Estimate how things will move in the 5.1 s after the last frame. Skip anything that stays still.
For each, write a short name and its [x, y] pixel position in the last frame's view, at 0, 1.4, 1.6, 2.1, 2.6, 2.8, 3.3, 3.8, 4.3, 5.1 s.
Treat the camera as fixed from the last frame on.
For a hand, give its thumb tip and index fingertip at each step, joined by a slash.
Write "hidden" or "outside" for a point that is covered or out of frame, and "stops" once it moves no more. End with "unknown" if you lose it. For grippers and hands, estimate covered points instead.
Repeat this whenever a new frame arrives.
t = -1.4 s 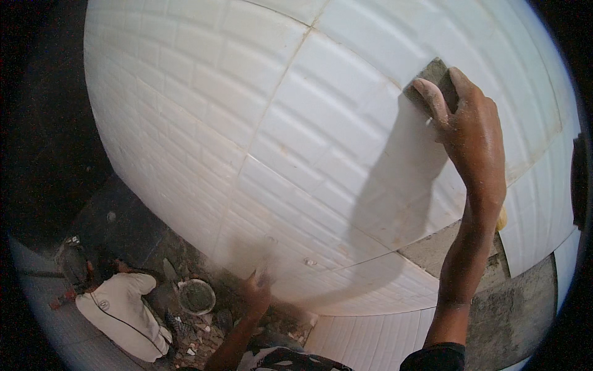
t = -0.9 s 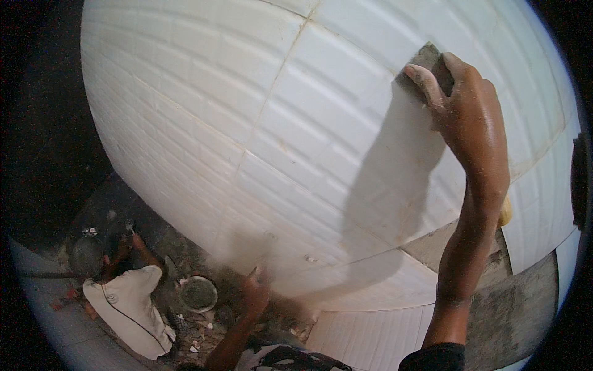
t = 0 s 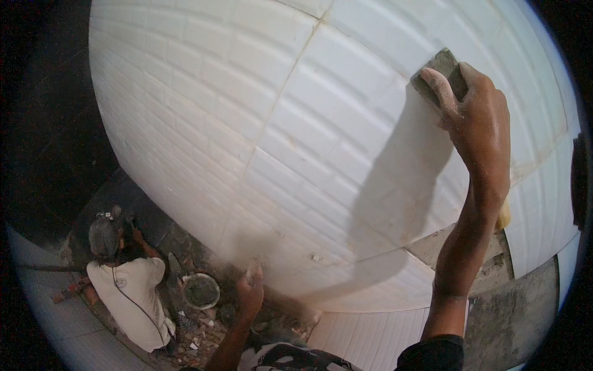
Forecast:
putty knife with wooden handle: [450, 76] [421, 47] [433, 50] [403, 25] [373, 10] [370, 8] [364, 10] [376, 104] [393, 93] [363, 77]
folded piece of sandpaper: [255, 270] [249, 276] [249, 275] [241, 270] [233, 274] [230, 273] [228, 275] [229, 272] [252, 265] [238, 258]
left hand: [258, 270]/[257, 265] [254, 274]/[248, 263] [244, 276]/[236, 269] [243, 267]/[241, 263] [238, 273]/[234, 268] [231, 275]/[227, 268] [228, 276]/[230, 277] [227, 275]/[227, 271] [254, 261]/[251, 255] [234, 260]/[233, 248]
right hand: [426, 68]/[453, 81] [412, 51]/[434, 59] [416, 53]/[437, 60] [378, 29]/[411, 40] [348, 10]/[384, 23] [349, 12]/[385, 24] [342, 13]/[379, 22] [388, 81]/[393, 90] [369, 129]/[389, 49] [362, 104]/[367, 53]

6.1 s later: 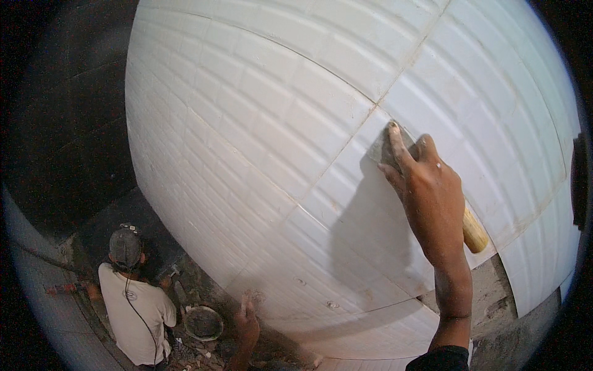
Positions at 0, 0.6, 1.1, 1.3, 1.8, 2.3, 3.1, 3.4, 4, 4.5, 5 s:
putty knife with wooden handle: [390, 152] [378, 144] [413, 285] [406, 319] [392, 329] [384, 335] [368, 340] [366, 333] [360, 334] [367, 328] [374, 329]
folded piece of sandpaper: [250, 301] [252, 310] [321, 188] [368, 108] [373, 113] [419, 168] [409, 158] [436, 168] [482, 205] [422, 189] [444, 116]
left hand: [249, 304]/[250, 293] [252, 312]/[251, 303] [336, 208]/[325, 173] [397, 145]/[374, 112] [389, 133]/[368, 98] [408, 172]/[410, 135] [399, 181]/[435, 180] [417, 186]/[437, 183] [456, 207]/[473, 210] [418, 193]/[441, 181] [426, 148]/[449, 123]
right hand: [393, 171]/[399, 134] [385, 160]/[389, 123] [392, 296]/[423, 258] [393, 325]/[409, 306] [380, 337]/[393, 320] [372, 342]/[382, 323] [356, 346]/[369, 326] [353, 343]/[368, 322] [349, 341]/[360, 321] [354, 338]/[368, 319] [362, 334]/[374, 318]

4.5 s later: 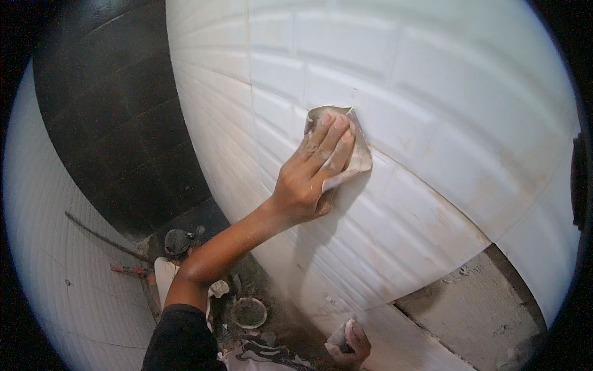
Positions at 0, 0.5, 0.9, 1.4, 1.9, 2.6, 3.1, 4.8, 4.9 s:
putty knife with wooden handle: [341, 340] [366, 346] [363, 355] [358, 355] [360, 349] [364, 343] [429, 277] [466, 146] [466, 143]
folded piece of sandpaper: [341, 144] [346, 41] [353, 104] [364, 59] [409, 83] [402, 119] [321, 92] hidden hidden
left hand: [349, 152]/[369, 125] [355, 92]/[357, 45] [360, 129]/[360, 85] [378, 98]/[372, 46] [415, 129]/[427, 79] [402, 160]/[424, 115] [341, 104]/[334, 72] unknown
right hand: [324, 346]/[343, 329] [349, 348]/[370, 333] [346, 357]/[368, 338] [343, 357]/[359, 343] [346, 350]/[363, 334] [352, 344]/[371, 325] [402, 296]/[445, 259] [459, 182]/[468, 118] [461, 179]/[468, 116]

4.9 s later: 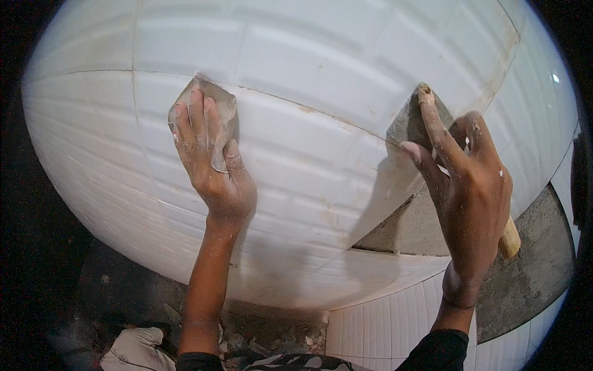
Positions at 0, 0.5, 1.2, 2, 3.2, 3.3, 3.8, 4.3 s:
putty knife with wooden handle: [421, 125] [425, 113] [408, 111] [410, 115] [390, 283] [389, 284] [378, 277] [380, 291]
folded piece of sandpaper: hidden [205, 111] [207, 111] [203, 114] [330, 87] [317, 120] [323, 134] [282, 88]
right hand: [416, 155]/[424, 103] [425, 143]/[434, 97] [405, 142]/[414, 93] [407, 145]/[425, 96] [380, 289]/[389, 270] [383, 290]/[386, 272] [376, 280]/[371, 269] [373, 292]/[373, 276]

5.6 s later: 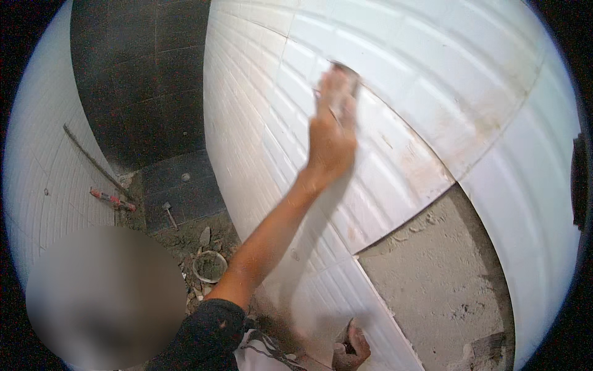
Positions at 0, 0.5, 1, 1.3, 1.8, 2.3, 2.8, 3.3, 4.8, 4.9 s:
putty knife with wooden handle: [346, 339] [346, 277] [366, 149] [369, 147] [373, 149] [374, 149] [379, 142] [369, 120] [346, 99] [347, 98]
folded piece of sandpaper: [340, 89] [330, 92] [250, 186] [248, 183] [261, 191] [263, 187] [267, 186] [261, 160] [241, 128] [243, 124]
left hand: [359, 109]/[359, 80] [336, 110]/[334, 82] [244, 197]/[249, 170] [241, 204]/[240, 160] [246, 208]/[272, 171] [246, 199]/[275, 172] [252, 197]/[277, 168] [262, 188]/[262, 164] [219, 135]/[230, 123] [223, 139]/[230, 127]
right hand: [337, 338]/[357, 317] [336, 280]/[337, 269] [373, 142]/[364, 140] [373, 134]/[365, 123] [375, 137]/[362, 124] [380, 135]/[361, 128] [383, 136]/[361, 134] [366, 118]/[357, 105] [340, 93]/[328, 99] [340, 92]/[329, 99]

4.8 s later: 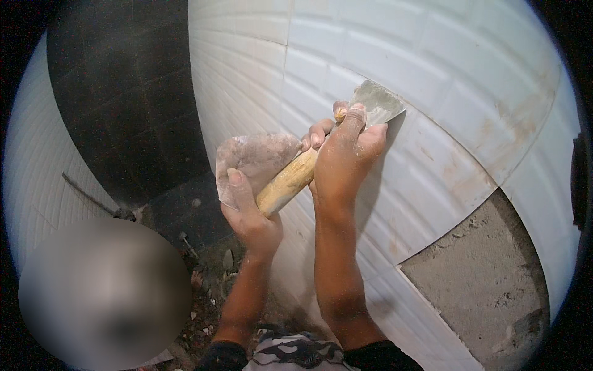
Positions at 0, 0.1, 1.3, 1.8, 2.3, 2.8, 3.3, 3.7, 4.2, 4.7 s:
putty knife with wooden handle: [367, 111] [368, 110] [388, 306] [385, 299] [395, 321] [388, 336] [391, 349] [401, 367] outside [394, 357]
folded piece of sandpaper: [255, 163] [256, 158] [431, 120] [409, 125] [364, 155] [374, 223] [331, 273] [353, 257] [352, 370] [368, 358]
left hand: [234, 178]/[241, 159] [239, 182]/[241, 163] [424, 142]/[419, 105] [420, 145]/[411, 109] [357, 169]/[360, 139] [382, 234]/[371, 205] [341, 277]/[331, 262] [374, 275]/[354, 254] outside/[356, 368] [357, 362]/[367, 356]
right hand: [359, 106]/[346, 114] [359, 104]/[347, 113] [383, 306]/[374, 308] [381, 297]/[377, 297] [390, 320]/[386, 327] [382, 339]/[378, 336] [388, 350]/[389, 345] outside/[390, 370] outside [397, 357]/[393, 356]

